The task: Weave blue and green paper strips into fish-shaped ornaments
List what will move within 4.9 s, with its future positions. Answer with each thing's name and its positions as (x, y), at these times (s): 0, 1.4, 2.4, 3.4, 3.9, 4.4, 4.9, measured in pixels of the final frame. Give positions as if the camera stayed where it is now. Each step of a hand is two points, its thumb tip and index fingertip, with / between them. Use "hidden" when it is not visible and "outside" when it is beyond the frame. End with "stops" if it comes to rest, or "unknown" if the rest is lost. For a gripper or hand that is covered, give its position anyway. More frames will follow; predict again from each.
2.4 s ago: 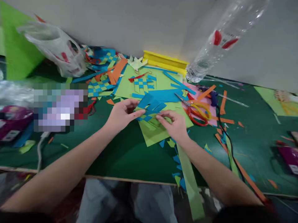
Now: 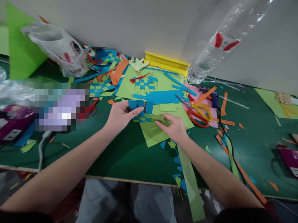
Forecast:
left hand: (144, 108)/(143, 106) (148, 114)/(143, 116) (147, 112)/(142, 114) (149, 114)/(146, 115) (150, 117)/(146, 119) (151, 119)/(144, 121) (148, 113)/(146, 110)
right hand: (155, 122)/(155, 117) (154, 124)/(154, 123) (156, 121)/(155, 122) (154, 122)/(154, 118) (154, 122)/(152, 122) (153, 124)/(151, 123) (155, 121)/(153, 121)

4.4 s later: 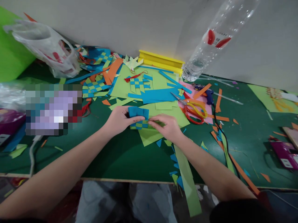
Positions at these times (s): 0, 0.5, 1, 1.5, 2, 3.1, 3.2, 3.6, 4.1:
blue and green woven paper piece: (140, 118) (141, 117) (145, 114) (148, 112) (145, 106) (139, 108) stops
left hand: (145, 118)/(139, 121) (142, 112)/(141, 110) (139, 108)/(139, 109) (144, 115)/(142, 113) (139, 108)/(137, 108) (144, 117)/(141, 115) (144, 116)/(141, 115) (144, 116)/(139, 116) (144, 116)/(142, 111)
right hand: (148, 123)/(146, 122) (150, 120)/(148, 120) (153, 118)/(151, 118) (155, 115)/(154, 115) (153, 115)/(157, 107) (152, 116)/(158, 122) (152, 116)/(158, 122) (150, 120)/(157, 122) (149, 120)/(156, 125)

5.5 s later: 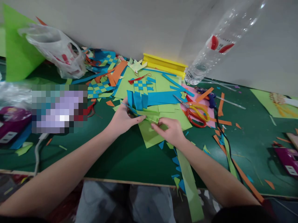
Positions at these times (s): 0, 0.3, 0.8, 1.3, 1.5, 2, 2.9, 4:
blue and green woven paper piece: (141, 109) (141, 109) (144, 108) (141, 108) (141, 107) (142, 108) (142, 110) (140, 119)
left hand: (147, 116)/(140, 100) (147, 117)/(141, 100) (147, 116)/(143, 101) (146, 115)/(142, 108) (146, 116)/(142, 108) (146, 116)/(142, 106) (149, 122)/(148, 115) (145, 113)/(142, 112)
right hand: (152, 125)/(158, 130) (150, 127)/(156, 123) (154, 120)/(164, 126) (153, 122)/(162, 128) (153, 121)/(159, 127) (155, 119)/(158, 126) (155, 122)/(160, 124) (151, 125)/(164, 129)

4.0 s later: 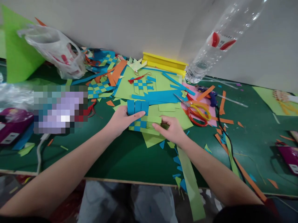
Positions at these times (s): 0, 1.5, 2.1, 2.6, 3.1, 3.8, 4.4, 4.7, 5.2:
blue and green woven paper piece: (141, 118) (141, 120) (143, 118) (145, 120) (150, 118) (150, 119) (149, 119) (150, 114) (146, 111)
left hand: (145, 112)/(142, 112) (145, 114)/(141, 115) (143, 108)/(141, 111) (146, 113)/(145, 113) (148, 116)/(146, 115) (148, 118)/(143, 121) (148, 118)/(144, 119) (150, 126)/(150, 117) (149, 123)/(145, 121)
right hand: (152, 125)/(165, 128) (155, 121)/(152, 120) (157, 119)/(155, 118) (154, 124)/(153, 118) (155, 119)/(156, 121) (155, 119)/(160, 124) (154, 122)/(154, 123) (155, 120)/(155, 121) (152, 125)/(154, 114)

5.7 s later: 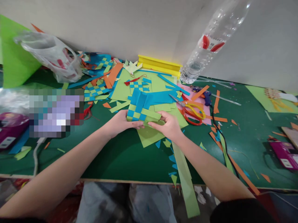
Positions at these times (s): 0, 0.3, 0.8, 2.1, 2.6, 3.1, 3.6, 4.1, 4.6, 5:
blue and green woven paper piece: (140, 110) (141, 110) (139, 111) (135, 117) (135, 118) (140, 122) stops
left hand: (144, 123)/(143, 120) (144, 122)/(142, 121) (142, 120)/(141, 116) (139, 111)/(138, 113) (138, 110)/(135, 109) (135, 110)/(132, 95) (145, 126)/(148, 112) (145, 129)/(149, 115) (145, 128)/(148, 116) (147, 136)/(151, 116)
right hand: (148, 124)/(151, 116) (148, 124)/(150, 117) (147, 127)/(148, 119) (148, 123)/(157, 128) (148, 124)/(158, 128) (153, 117)/(157, 112) (145, 132)/(146, 124) (145, 132)/(147, 124) (145, 135)/(147, 128) (146, 134)/(148, 128)

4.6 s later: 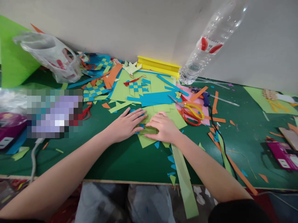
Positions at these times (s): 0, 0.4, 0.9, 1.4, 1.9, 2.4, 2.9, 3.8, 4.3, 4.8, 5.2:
orange paper strip: (198, 94) (198, 94) (198, 94) (198, 94) (198, 94) (198, 94) (198, 94) (199, 94) (184, 93) (163, 83) (162, 84)
left hand: (144, 129)/(147, 117) (146, 136)/(150, 116) (146, 138)/(150, 117) (145, 137)/(150, 117) (141, 128)/(144, 111) (141, 132)/(144, 109) (134, 114)/(139, 109) (136, 112)/(141, 111) stops
right hand: (144, 135)/(147, 128) (145, 134)/(147, 128) (145, 132)/(146, 121) (145, 132)/(146, 122) (145, 133)/(146, 121) (145, 133)/(146, 122) (144, 133)/(146, 121) (200, 96)/(202, 100) (192, 90)/(192, 93) (178, 83)/(178, 88) (206, 98)/(208, 99)

